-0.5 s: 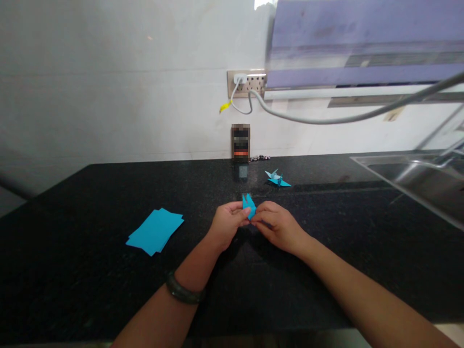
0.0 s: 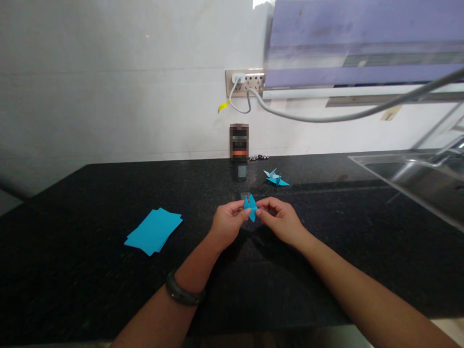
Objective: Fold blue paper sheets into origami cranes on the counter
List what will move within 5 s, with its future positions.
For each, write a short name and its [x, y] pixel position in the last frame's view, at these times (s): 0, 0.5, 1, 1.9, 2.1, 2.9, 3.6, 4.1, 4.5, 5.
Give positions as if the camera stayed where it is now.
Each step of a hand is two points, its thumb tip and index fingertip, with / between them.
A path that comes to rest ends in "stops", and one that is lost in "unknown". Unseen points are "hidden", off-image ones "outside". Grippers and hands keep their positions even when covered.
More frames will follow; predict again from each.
blue origami crane: [251, 207] [252, 209] [250, 215] [252, 208] [252, 206] [250, 215] [252, 219] stops
left hand: [253, 211]/[255, 204] [254, 212]/[257, 208] [252, 205]/[254, 215] [253, 207]/[250, 211] [256, 211]/[255, 209] [254, 208]/[253, 213] [256, 212]/[255, 219] [259, 217]/[257, 218] [256, 214]/[255, 215] [254, 210]/[254, 213]
right hand: [256, 211]/[254, 209] [254, 212]/[257, 216] [255, 211]/[257, 219] [252, 217]/[254, 214] [255, 213]/[254, 213] [255, 213]/[254, 214] [258, 214]/[253, 207] [259, 215]/[256, 217] stops

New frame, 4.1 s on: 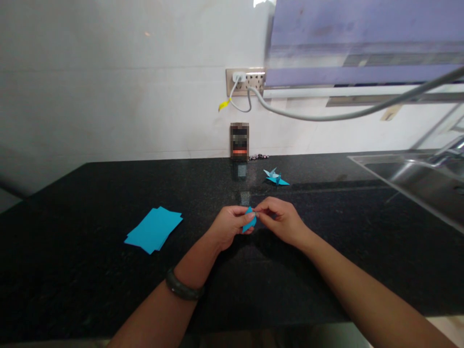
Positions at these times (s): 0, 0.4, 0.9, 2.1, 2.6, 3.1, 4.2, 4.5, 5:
blue origami crane: [249, 220] [249, 219] [248, 217] [248, 217] [241, 212] [249, 212] [253, 208] stops
left hand: [259, 216]/[257, 217] [256, 213]/[255, 214] [254, 209]/[254, 212] [256, 209]/[254, 214] [249, 204]/[245, 210] [252, 206]/[249, 196] [249, 206]/[246, 212] [255, 212]/[249, 217] [254, 211]/[251, 216]
right hand: [259, 214]/[256, 216] [259, 213]/[256, 216] [259, 212]/[255, 217] [259, 213]/[254, 216] [261, 210]/[257, 213] [257, 202]/[255, 213] [256, 209]/[259, 209] [257, 208]/[259, 210] [259, 207]/[259, 199]

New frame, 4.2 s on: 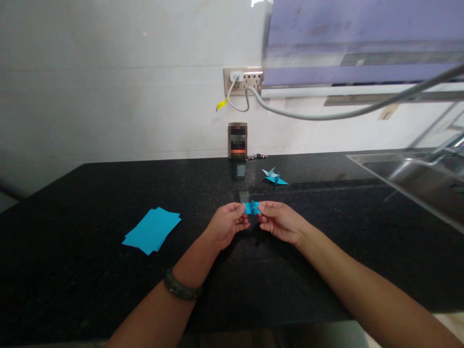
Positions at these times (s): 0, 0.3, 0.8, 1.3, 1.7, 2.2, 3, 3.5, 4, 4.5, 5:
blue origami crane: [252, 208] [254, 211] [254, 207] [254, 204] [254, 203] [259, 200] [283, 187] stops
blue paper sheet: [152, 230] [152, 230] [152, 230] [152, 230] [152, 230] [152, 230] [152, 230] [152, 230] [163, 223] stops
left hand: [248, 205]/[245, 211] [254, 211]/[248, 216] [253, 211]/[250, 215] [249, 208]/[250, 212] [247, 207]/[247, 211] [240, 203]/[239, 207] [238, 201]/[239, 205] [224, 191]/[220, 195] [177, 232]/[160, 213] [179, 225]/[168, 226] [179, 226]/[167, 230]
right hand: [255, 208]/[257, 208] [256, 207]/[257, 210] [258, 207]/[258, 199] [259, 204]/[260, 198] [261, 201]/[263, 197] [266, 199]/[268, 197] [292, 183]/[292, 183] [253, 188]/[252, 193] [249, 197]/[249, 201] stops

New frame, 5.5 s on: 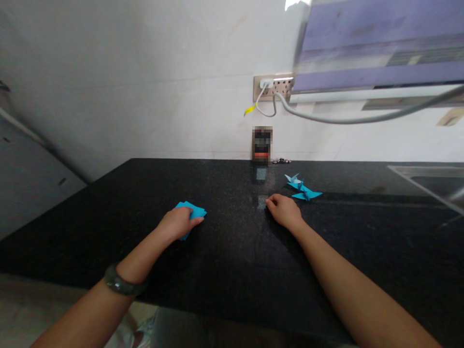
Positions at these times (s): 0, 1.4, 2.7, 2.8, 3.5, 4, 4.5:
blue paper sheet: [188, 215] [253, 202] [265, 212] [265, 213] stops
left hand: [201, 219]/[192, 220] [243, 195]/[251, 193] [267, 215]/[264, 205] [267, 215]/[266, 206] [263, 213]/[265, 208] stops
right hand: [268, 201]/[269, 205] [268, 232]/[268, 189] [271, 206]/[276, 212] [269, 207]/[275, 214] [269, 207]/[273, 214] stops

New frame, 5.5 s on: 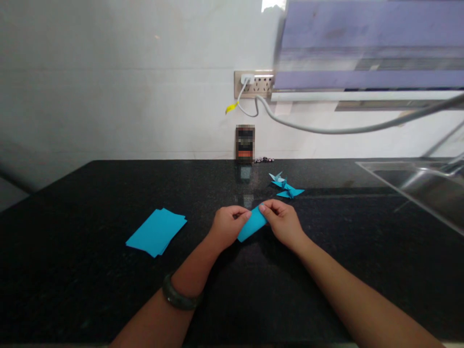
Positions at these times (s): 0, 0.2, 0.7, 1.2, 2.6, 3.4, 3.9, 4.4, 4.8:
blue paper sheet: [252, 223] [252, 224] [252, 223] [252, 225] [254, 218] [248, 211] stops
left hand: [249, 214]/[251, 215] [251, 216]/[251, 220] [251, 218]/[252, 219] [250, 217]/[252, 219] [248, 211]/[250, 215] [242, 201]/[243, 208] [255, 213]/[250, 212] [252, 211]/[249, 212] [251, 211]/[250, 213]
right hand: [260, 207]/[261, 214] [260, 207]/[260, 214] [261, 206]/[261, 212] [260, 208]/[260, 214] [257, 207]/[258, 203] [256, 210]/[259, 214] [253, 212]/[256, 217] stops

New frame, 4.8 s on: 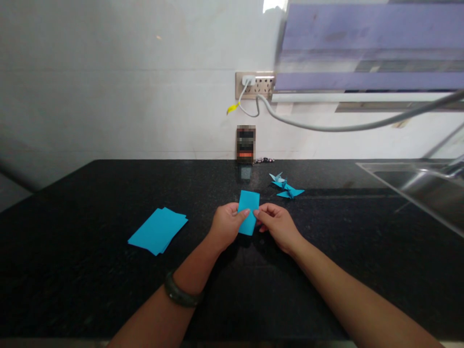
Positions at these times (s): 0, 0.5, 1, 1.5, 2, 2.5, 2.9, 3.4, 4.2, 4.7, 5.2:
blue paper sheet: [248, 213] [248, 214] [248, 214] [246, 213] [246, 213] [251, 213] [253, 217] [254, 222] [251, 223] [249, 218] [250, 212]
left hand: [251, 211]/[250, 213] [251, 210]/[250, 213] [252, 212]/[249, 212] [251, 211]/[247, 212] [249, 211]/[247, 211] [257, 212]/[256, 213] [253, 219]/[256, 212] [252, 219]/[254, 221] [245, 217]/[250, 222] [245, 215]/[248, 219] [240, 209]/[242, 212]
right hand: [253, 211]/[257, 217] [253, 211]/[256, 217] [252, 213]/[258, 220] [251, 213]/[255, 218] [253, 213]/[256, 217] [258, 208]/[260, 214] [259, 220]/[257, 223] [258, 220]/[257, 222] [258, 220]/[256, 223] [253, 217]/[248, 216] [266, 206]/[260, 195]

